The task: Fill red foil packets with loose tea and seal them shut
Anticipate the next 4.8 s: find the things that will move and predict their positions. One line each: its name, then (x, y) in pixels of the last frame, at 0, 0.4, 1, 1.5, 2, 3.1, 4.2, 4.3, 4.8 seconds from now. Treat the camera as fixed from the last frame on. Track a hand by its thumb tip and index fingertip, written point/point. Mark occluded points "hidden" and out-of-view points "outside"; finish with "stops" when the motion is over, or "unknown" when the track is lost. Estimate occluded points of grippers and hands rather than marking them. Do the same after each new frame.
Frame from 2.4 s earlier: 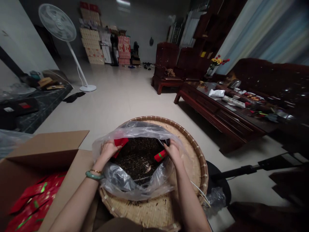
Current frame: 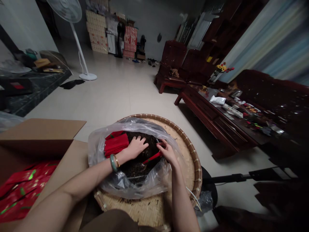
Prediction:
red foil packet: (153, 158) (153, 158) (152, 157) (142, 158) (138, 158) (129, 161) (126, 159) (125, 160) (124, 163)
left hand: (141, 150)/(148, 145) (142, 150)/(144, 135) (132, 155)/(140, 137) (135, 150)/(135, 137) (138, 157)/(140, 159) (123, 152)/(130, 154) (130, 164)/(126, 150) (129, 164)/(126, 150) (126, 164)/(128, 159)
right hand: (158, 145)/(159, 139) (157, 145)/(157, 139) (156, 146)/(155, 141) (150, 151)/(151, 148) (145, 153)/(142, 146) (135, 158)/(128, 161) (141, 160)/(138, 153) (142, 158)/(141, 153) (149, 149)/(145, 150)

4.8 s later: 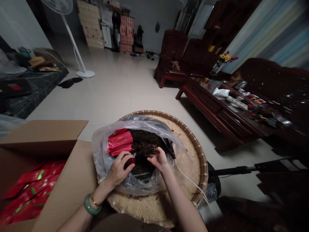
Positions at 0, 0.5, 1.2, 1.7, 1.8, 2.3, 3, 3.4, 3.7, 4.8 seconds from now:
red foil packet: (129, 162) (130, 162) (132, 163) (137, 165) (138, 165) (140, 166) (140, 166) (141, 166) (141, 167) (137, 164)
handful of loose tea: (152, 153) (151, 153) (152, 152) (152, 156) (152, 156) (152, 159) (148, 159) (147, 161) hidden hidden
left hand: (132, 162)/(134, 157) (129, 157)/(131, 158) (126, 160)/(132, 159) (134, 161)/(139, 158) (136, 161)/(141, 158) (138, 159)/(141, 159) (140, 156)/(143, 151) (140, 157)/(144, 151) (139, 157)/(144, 152) (138, 157)/(140, 152)
right hand: (154, 146)/(149, 147) (153, 148)/(151, 146) (156, 147)/(151, 146) (154, 151)/(151, 147) (156, 151)/(152, 147) (152, 158)/(152, 150) (148, 167)/(144, 155) (149, 164)/(142, 160) (148, 165)/(140, 156) (150, 153)/(151, 151)

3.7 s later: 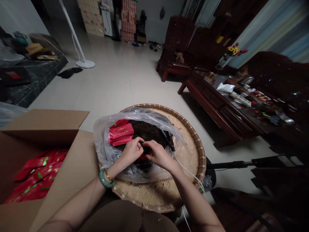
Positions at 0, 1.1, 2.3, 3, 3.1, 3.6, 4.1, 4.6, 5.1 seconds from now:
red foil packet: (142, 157) (138, 154) (142, 154) (144, 145) (144, 145) (145, 149) (145, 149) (145, 152) (147, 149)
left hand: (140, 148)/(144, 144) (139, 147)/(141, 143) (139, 146)/(139, 141) (144, 157)/(146, 143) (145, 157)/(145, 149) (146, 160)/(147, 152) (144, 159)/(145, 153) (144, 161)/(145, 157) (149, 158)/(148, 149)
right hand: (149, 155)/(141, 146) (151, 144)/(151, 143) (138, 162)/(139, 150) (151, 145)/(150, 148) (151, 147)/(149, 148) (149, 150)/(150, 148) (151, 145)/(150, 150) (148, 150)/(147, 154) (152, 148)/(156, 146)

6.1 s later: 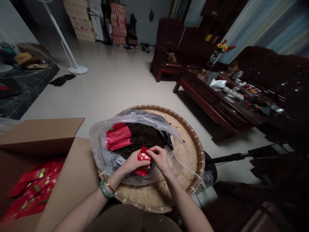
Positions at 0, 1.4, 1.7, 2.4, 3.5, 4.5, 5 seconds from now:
black handheld heat sealer: (167, 139) hidden hidden (151, 150) (152, 149) (161, 145) (166, 150)
left hand: (150, 161)/(148, 155) (149, 158)/(147, 153) (149, 158)/(147, 153) (149, 161)/(147, 158) (149, 163)/(147, 159) (149, 164)/(147, 161) (149, 167)/(148, 163)

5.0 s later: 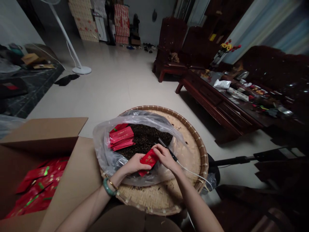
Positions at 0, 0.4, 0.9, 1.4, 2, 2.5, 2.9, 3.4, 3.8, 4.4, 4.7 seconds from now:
red foil packet: (148, 161) (136, 144) hidden hidden hidden hidden hidden hidden hidden hidden hidden
red foil packet: hidden hidden hidden hidden hidden (124, 133) (143, 154) (145, 153) (143, 155) (143, 150) (142, 153)
left hand: (152, 168)/(151, 165) (131, 143)/(132, 140) (128, 136)/(129, 134) (129, 136)/(127, 134) (124, 136)/(127, 131) (126, 132)/(129, 128) (145, 150)/(147, 144) (146, 154)/(148, 151) (143, 153)/(144, 149) (139, 147)/(141, 145) (138, 147)/(141, 145)
right hand: (152, 151)/(153, 154) (151, 144)/(149, 141) (148, 146)/(146, 144) (146, 151)/(144, 149) (145, 154)/(142, 151) (147, 149)/(144, 145) (149, 146)/(147, 139) (151, 147)/(148, 139) (151, 148)/(150, 150) (146, 153)/(143, 150) (146, 151)/(141, 152)

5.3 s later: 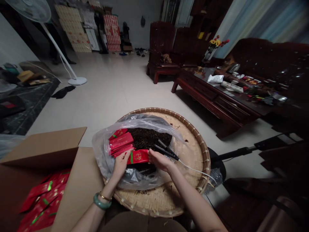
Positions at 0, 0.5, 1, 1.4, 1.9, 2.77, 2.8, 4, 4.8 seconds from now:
red foil packet: (139, 157) (138, 158) (134, 154) (133, 154) (132, 154) (132, 154) (132, 154) (139, 156) (138, 156)
handful of loose tea: hidden hidden hidden (151, 144) (151, 147) (151, 149) (151, 148) (150, 145) (145, 153)
left hand: (131, 152)/(133, 149) (138, 161)/(139, 150) (135, 158)/(133, 148) (135, 156)/(132, 147) (135, 157)/(132, 148) (134, 156)/(132, 148) (134, 156)/(132, 148) (141, 159)/(139, 149) (140, 160)/(138, 150)
right hand: (149, 149)/(141, 157) (149, 148)/(142, 154) (145, 147)/(139, 143) (151, 144)/(151, 139) (146, 149)/(146, 142) (152, 146)/(151, 143) (153, 145)/(150, 143) (157, 140)/(153, 139) (147, 156)/(140, 151)

